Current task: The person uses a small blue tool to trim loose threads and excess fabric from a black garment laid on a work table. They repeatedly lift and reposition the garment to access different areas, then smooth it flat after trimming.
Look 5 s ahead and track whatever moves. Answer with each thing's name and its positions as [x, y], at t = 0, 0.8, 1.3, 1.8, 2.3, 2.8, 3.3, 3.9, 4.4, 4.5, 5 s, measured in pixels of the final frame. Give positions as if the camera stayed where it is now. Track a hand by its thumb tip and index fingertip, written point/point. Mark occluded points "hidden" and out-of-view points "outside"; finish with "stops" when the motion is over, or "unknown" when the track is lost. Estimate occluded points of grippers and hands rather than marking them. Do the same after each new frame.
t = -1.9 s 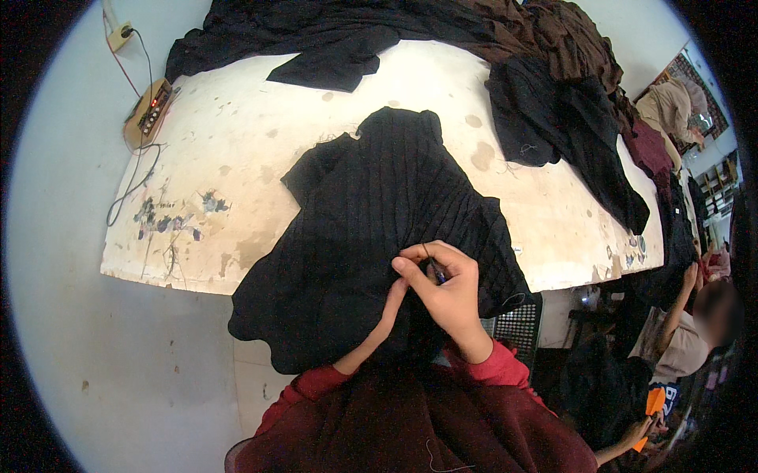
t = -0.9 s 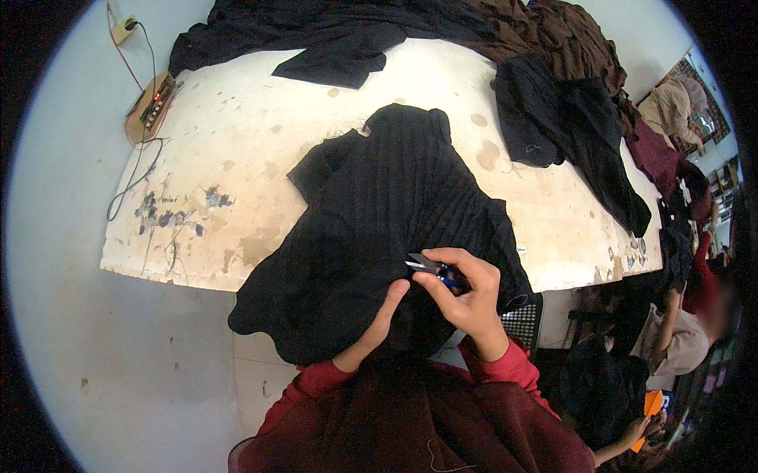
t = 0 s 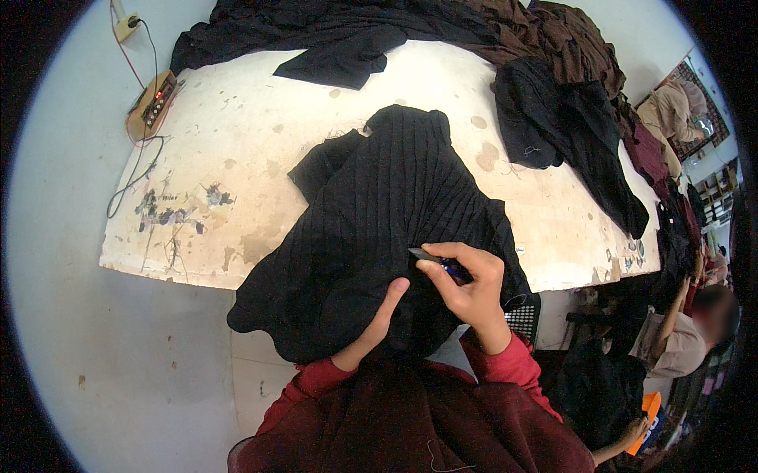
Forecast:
black pleated garment: [377, 233] [375, 234] [375, 235] [376, 235] [378, 236] [380, 235] [382, 238] [390, 243] [384, 246] stops
small blue thread snips: [441, 263] [429, 277] [423, 270] [422, 269] [438, 275] [427, 257] [426, 268] [416, 329] [437, 284] [436, 280] [427, 275]
left hand: [398, 280]/[389, 259] [380, 270]/[394, 258] [378, 272]/[387, 253] unknown
right hand: [423, 263]/[430, 247] [406, 281]/[416, 257] [406, 268]/[414, 254] [403, 268]/[412, 254] [396, 270]/[408, 257] [404, 259]/[401, 239] [409, 269]/[417, 252] [392, 326]/[382, 314] [412, 300]/[420, 265] [414, 292]/[422, 262] [411, 285]/[417, 262]

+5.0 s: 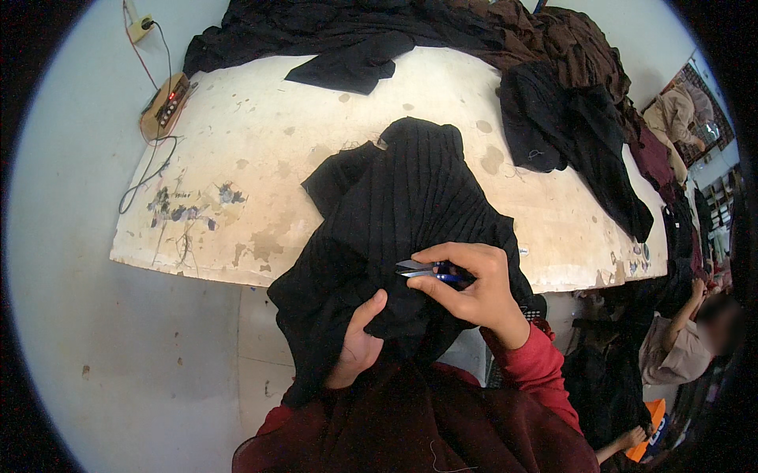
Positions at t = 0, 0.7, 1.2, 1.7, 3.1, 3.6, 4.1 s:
left hand: [371, 289]/[394, 273] [375, 293]/[400, 276] [382, 297]/[362, 272] [383, 299]/[351, 269] [392, 303]/[363, 274] [389, 301]/[355, 276] [387, 300]/[379, 276]
right hand: [415, 281]/[421, 259] [416, 278]/[420, 260] [401, 283]/[406, 278] [407, 285]/[408, 252] [411, 279]/[414, 257] [413, 274]/[414, 257] [390, 277]/[390, 274]

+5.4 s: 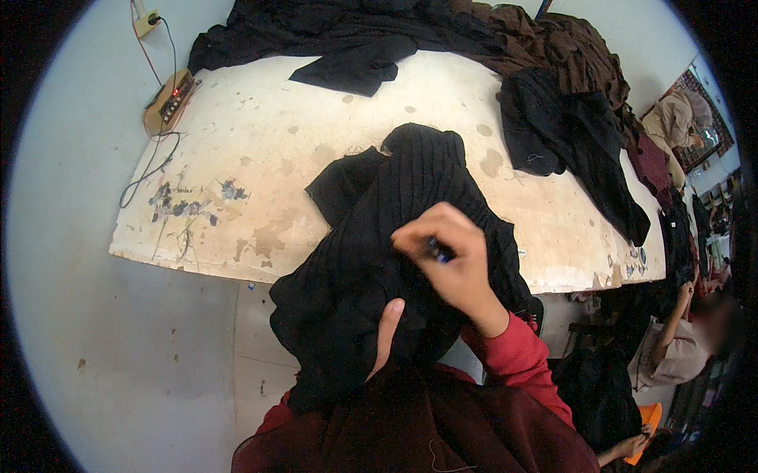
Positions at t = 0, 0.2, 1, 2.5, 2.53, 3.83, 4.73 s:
small blue thread snips: [436, 250] [436, 251] [428, 275] [433, 282] [433, 283] [419, 281] [602, 271]
right hand: [405, 257]/[398, 234] [413, 260]/[417, 230] [385, 284]/[391, 275] [412, 290]/[413, 261] [412, 291]/[414, 265] [395, 283]/[392, 253] [585, 248]/[605, 235]

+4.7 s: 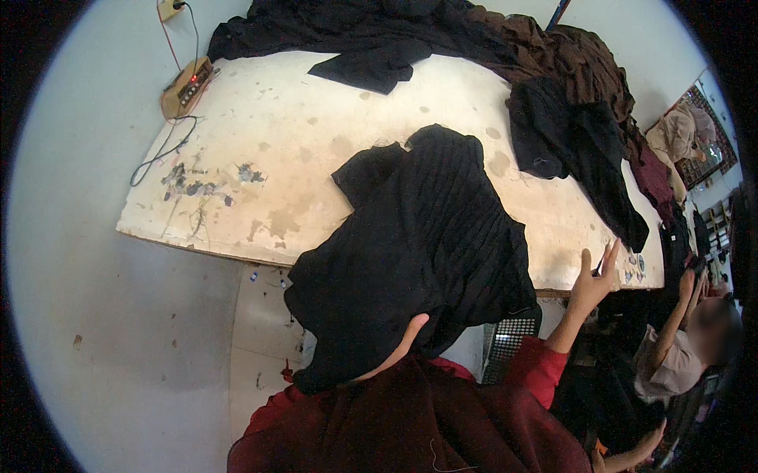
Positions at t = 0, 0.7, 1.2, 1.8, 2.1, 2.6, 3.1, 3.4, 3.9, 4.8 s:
black pleated garment: hidden hidden [411, 253] [400, 252] [395, 249] [426, 268] [419, 274] [435, 272] [426, 285] [429, 297]
small blue thread snips: [599, 267] [434, 285] [415, 336] [466, 228] [485, 179] [562, 211] [457, 274] [500, 261] [460, 245] [448, 252]
right hand: [583, 244]/[602, 233] [401, 284]/[400, 265] [423, 332]/[395, 317] [459, 175]/[477, 156] [460, 182]/[464, 171] [549, 209]/[554, 185] [442, 275]/[443, 251] [461, 261]/[463, 237] [437, 257]/[445, 213] [446, 260]/[445, 244]

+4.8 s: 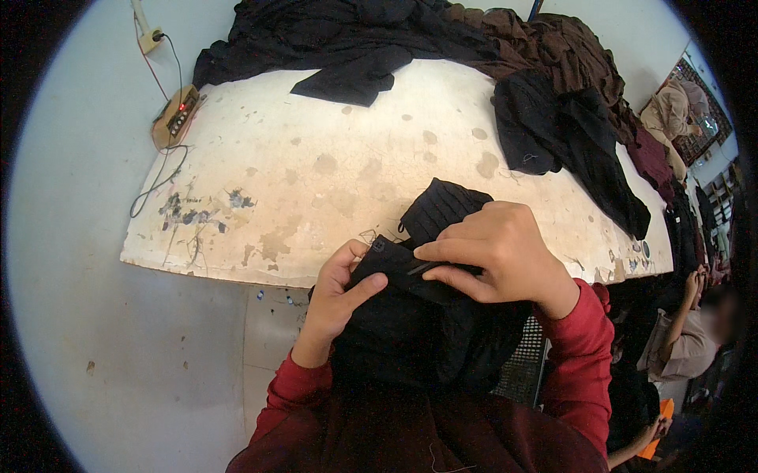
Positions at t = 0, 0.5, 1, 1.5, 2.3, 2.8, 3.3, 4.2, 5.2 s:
small blue thread snips: [436, 266] [440, 255] [432, 258] [432, 250] [436, 243] [437, 246] [435, 245] [464, 245] [447, 269]
left hand: [385, 273]/[377, 260] [389, 276]/[381, 262] [394, 278]/[385, 266] [401, 279]/[391, 266] [401, 280]/[396, 260] [399, 282]/[396, 260] [398, 282]/[398, 265] [399, 277]/[394, 247] [381, 257]/[379, 257]
right hand: [435, 274]/[432, 258] [437, 267]/[435, 248] [430, 267]/[428, 250] [432, 261]/[431, 241] [434, 254]/[435, 235] [427, 258]/[426, 236] [429, 257]/[425, 236] [424, 266]/[417, 215] [437, 279]/[441, 258]

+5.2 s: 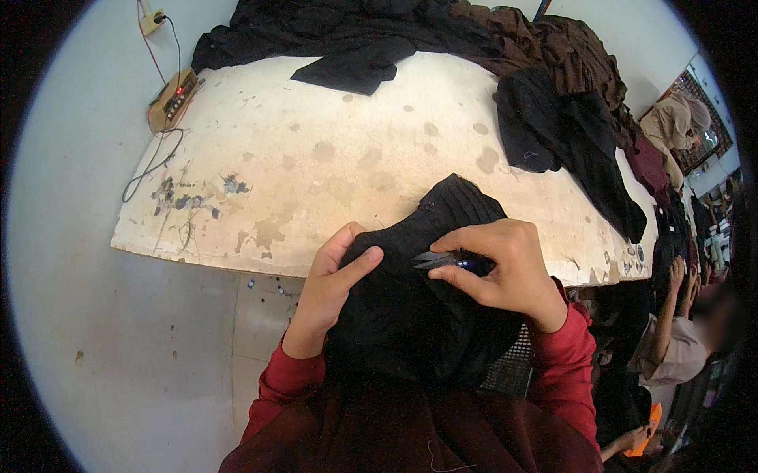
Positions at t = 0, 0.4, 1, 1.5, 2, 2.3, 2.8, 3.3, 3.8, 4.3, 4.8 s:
black pleated garment: [419, 298] [417, 299] [418, 301] [420, 299] [425, 297] [429, 309] stops
small blue thread snips: [448, 261] [443, 261] [437, 257] [474, 231] [522, 224] [438, 260] [446, 263] [458, 254] [459, 254] [448, 258] [439, 265]
left hand: [380, 247]/[378, 247] [382, 249]/[379, 249] [386, 252]/[377, 259] [384, 253]/[378, 257] [383, 257]/[375, 257] [399, 267]/[384, 266] [396, 266]/[384, 270] [399, 274]/[383, 261] [396, 272]/[355, 227] stops
right hand: [438, 271]/[442, 250] [438, 272]/[438, 253] [433, 266]/[441, 250] [437, 249]/[439, 216] [479, 206]/[487, 176] [408, 265]/[396, 226] [427, 271]/[437, 246] [425, 266]/[421, 232] [436, 265]/[443, 233] [429, 268]/[439, 249] [422, 276]/[430, 259]

